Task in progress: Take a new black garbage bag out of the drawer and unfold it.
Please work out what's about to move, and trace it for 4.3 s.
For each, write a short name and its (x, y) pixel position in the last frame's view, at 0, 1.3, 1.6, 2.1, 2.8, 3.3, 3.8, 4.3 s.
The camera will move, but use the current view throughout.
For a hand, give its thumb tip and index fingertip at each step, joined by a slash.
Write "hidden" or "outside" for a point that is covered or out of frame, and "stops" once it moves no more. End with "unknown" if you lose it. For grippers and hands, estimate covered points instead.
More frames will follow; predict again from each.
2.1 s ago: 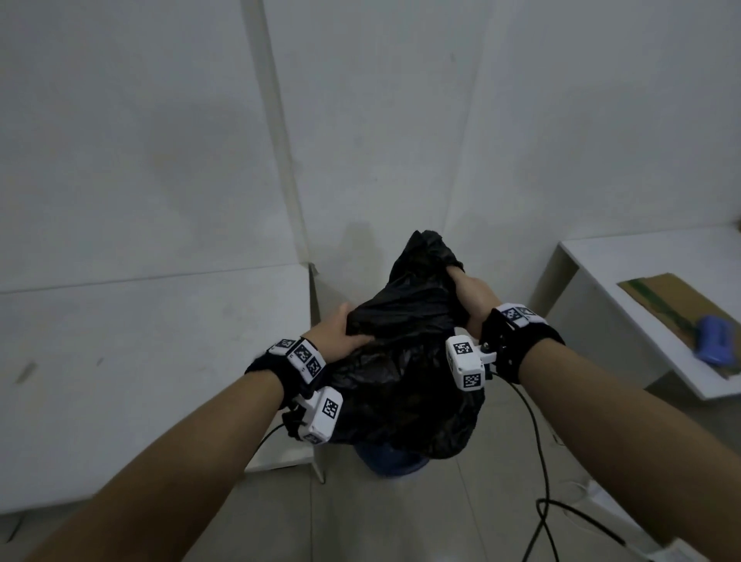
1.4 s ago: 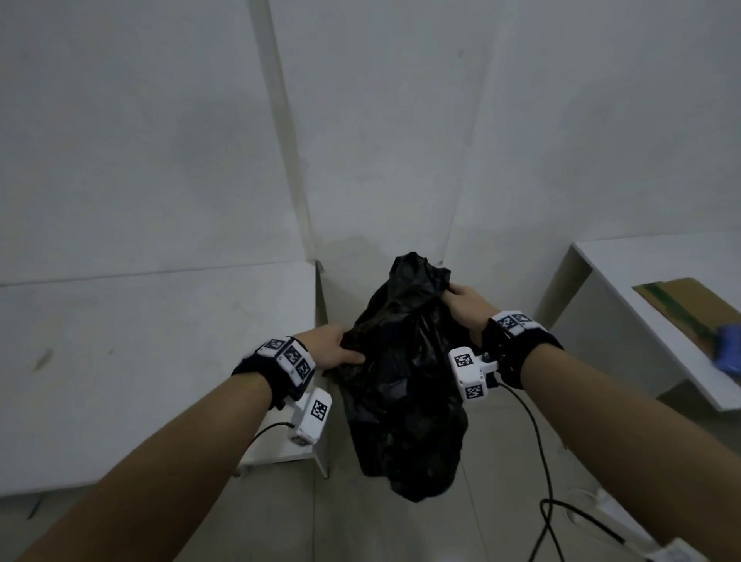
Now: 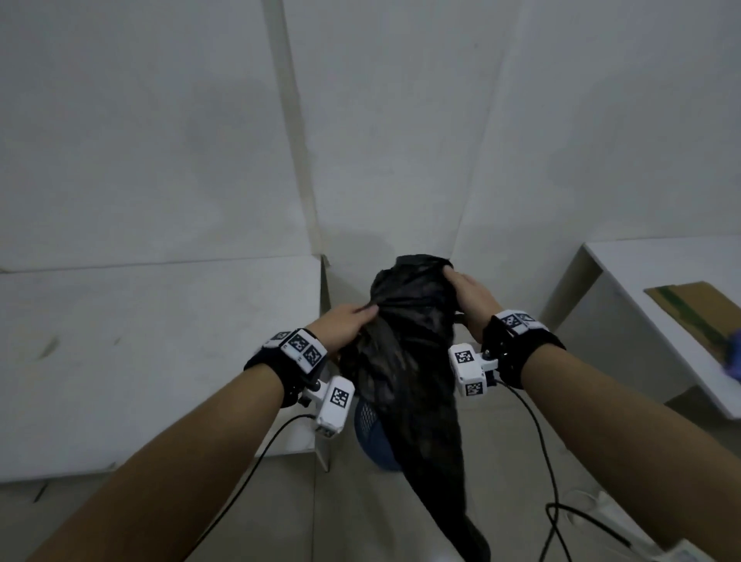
black garbage bag: (413, 377) (423, 382) (447, 392) (391, 361) (392, 335) (393, 344) (383, 387) (408, 351)
left hand: (380, 309)/(387, 320) (344, 292)/(315, 249) (341, 303)/(343, 302) (332, 284)/(344, 284) (374, 254)/(379, 268) (364, 296)/(358, 300) (389, 253)/(399, 255) (357, 335)/(359, 347)
right hand: (439, 265)/(439, 278) (450, 262)/(429, 270) (472, 259)/(459, 274) (418, 293)/(411, 280) (382, 303)/(381, 307) (431, 269)/(424, 266) (383, 317)/(382, 311) (433, 265)/(447, 279)

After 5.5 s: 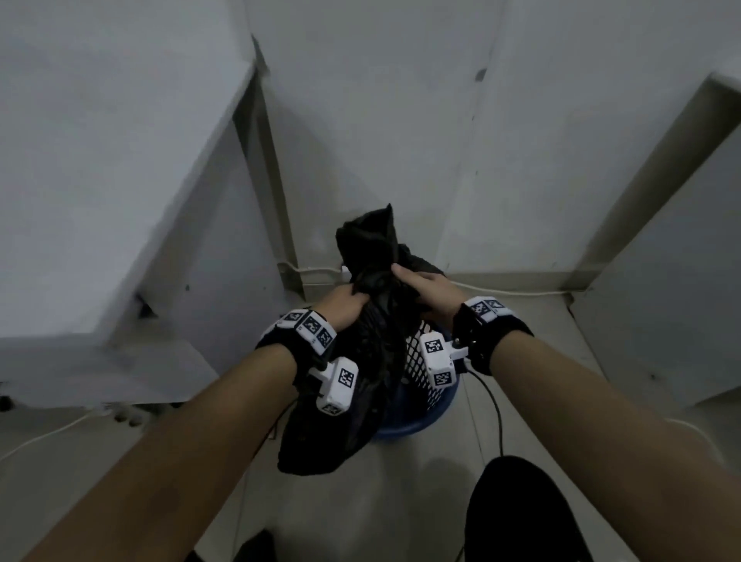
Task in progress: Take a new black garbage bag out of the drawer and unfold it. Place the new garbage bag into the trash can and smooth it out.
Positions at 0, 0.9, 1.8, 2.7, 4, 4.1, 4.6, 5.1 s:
black garbage bag: (368, 348) (374, 356) (391, 350) (391, 369) (382, 360) (382, 358) (384, 349) (380, 339)
left hand: (370, 294)/(369, 300) (358, 296)/(355, 296) (327, 314)/(325, 311) (327, 326)/(327, 318) (333, 294)/(315, 301) (328, 312)/(309, 314) (337, 361)/(317, 353) (307, 355)/(309, 361)
right hand: (389, 269)/(393, 280) (392, 337)/(402, 337) (453, 331)/(453, 333) (445, 319)/(452, 330) (436, 309)/(437, 334) (434, 333)/(436, 349) (426, 360)/(454, 355) (439, 371)/(439, 372)

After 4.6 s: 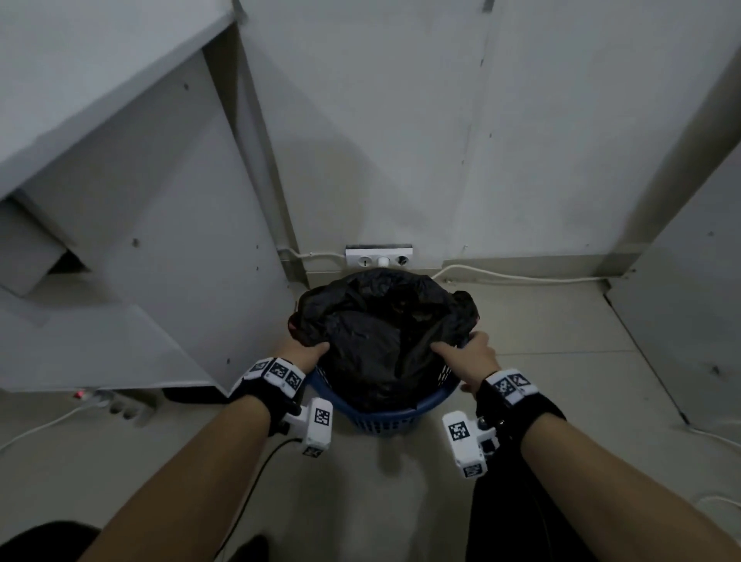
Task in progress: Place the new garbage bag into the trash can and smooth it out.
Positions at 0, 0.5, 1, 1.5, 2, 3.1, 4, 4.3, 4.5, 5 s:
black garbage bag: (383, 333) (377, 320) (377, 323) (380, 327) (378, 329) (378, 320) (403, 322) stops
blue mesh trash can: (383, 400) (383, 400) (383, 400) (383, 400) (383, 400) (379, 359) (404, 361) (402, 360) (404, 364) (405, 356)
left hand: (330, 345)/(310, 338) (295, 337)/(297, 344) (287, 358)/(297, 356) (305, 374)/(311, 383) (305, 368)/(314, 368) (306, 349)/(301, 356) (310, 336)/(324, 347) (357, 367)/(340, 367) (342, 364)/(341, 358) (317, 339)/(325, 333)
right hand: (432, 343)/(466, 340) (448, 357)/(447, 358) (445, 365)/(435, 362) (436, 389)/(434, 386) (430, 383)/(427, 391) (424, 361)/(427, 359) (409, 401)/(387, 373) (388, 407)/(378, 376) (375, 397)/(391, 353) (401, 393)/(392, 376)

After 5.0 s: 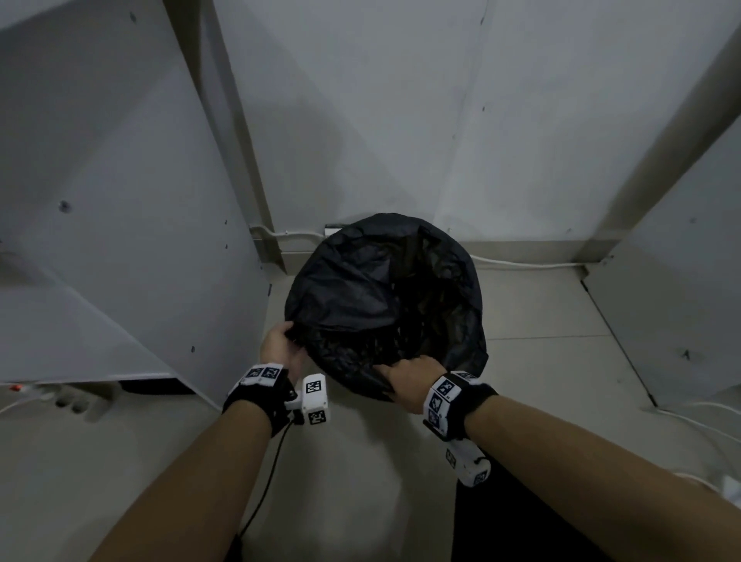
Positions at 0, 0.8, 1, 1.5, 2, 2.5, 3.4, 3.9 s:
black garbage bag: (390, 304) (390, 315) (397, 309) (392, 314) (372, 310) (381, 326) (385, 307) (385, 304)
blue mesh trash can: (389, 342) (390, 351) (394, 349) (388, 358) (370, 356) (378, 370) (384, 353) (384, 350)
left hand: (295, 324)/(303, 318) (313, 324)/(304, 316) (342, 341)/(316, 350) (307, 328)/(303, 328) (320, 366)/(287, 347) (295, 339)/(288, 306) (303, 317)/(294, 303) (323, 362)/(312, 353)
right hand: (385, 382)/(376, 363) (369, 403)/(380, 384) (353, 386)/(362, 384) (390, 399)/(397, 399) (333, 390)/(335, 381) (344, 444)/(338, 389) (367, 405)/(367, 364) (340, 411)/(358, 350)

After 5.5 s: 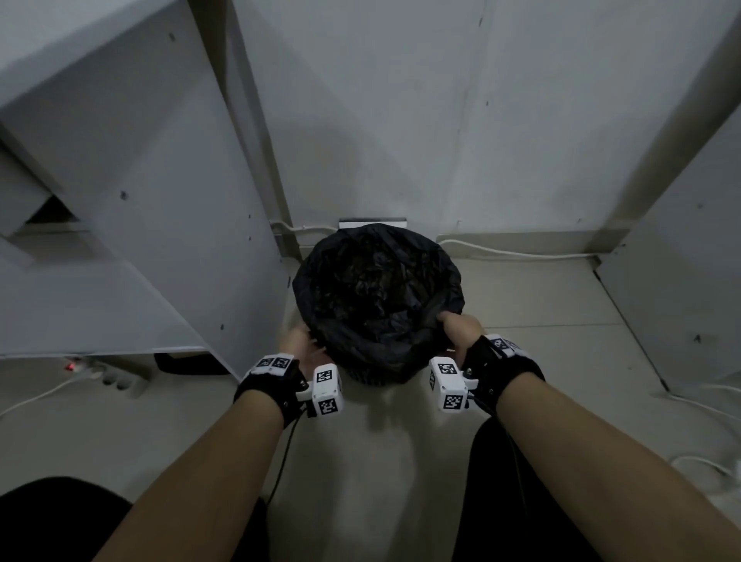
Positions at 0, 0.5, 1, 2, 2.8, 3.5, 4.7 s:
left hand: (313, 319)/(329, 329) (337, 339)/(350, 335) (315, 342)/(337, 340) (341, 355)/(345, 353) (342, 349)/(350, 353) stops
right hand: (433, 314)/(433, 321) (445, 345)/(443, 344) (424, 351)/(416, 352) (409, 353)/(402, 353) (413, 344)/(403, 350) (412, 348)/(403, 347) (411, 352)/(410, 340)

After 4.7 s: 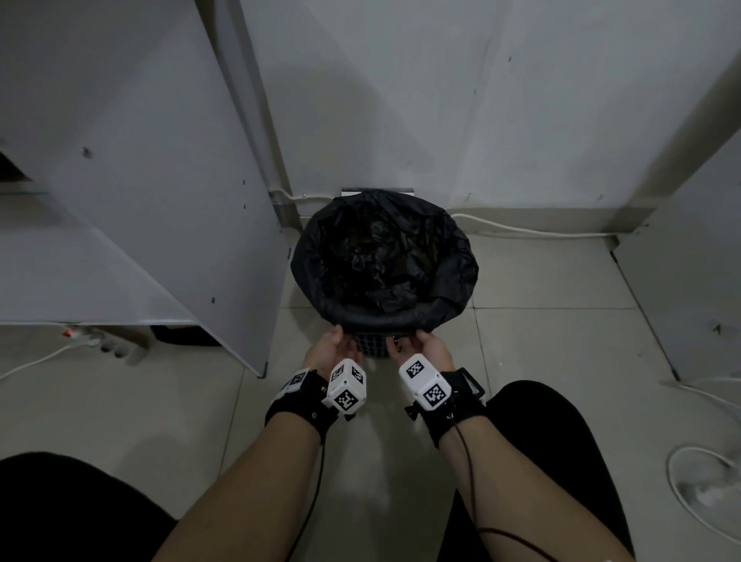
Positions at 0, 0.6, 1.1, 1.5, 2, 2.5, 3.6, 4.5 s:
left hand: (340, 326)/(346, 332) (340, 321)/(349, 328) (334, 311)/(342, 308) (349, 306)/(353, 304) (344, 307)/(350, 304) (332, 301)/(332, 295) (315, 308)/(328, 309) (340, 316)/(356, 317)
right hand: (410, 333)/(411, 321) (428, 301)/(408, 310) (410, 310)/(407, 309) (416, 295)/(409, 305) (416, 305)/(406, 306) (391, 331)/(391, 338) (408, 331)/(403, 332) (417, 327)/(412, 333)

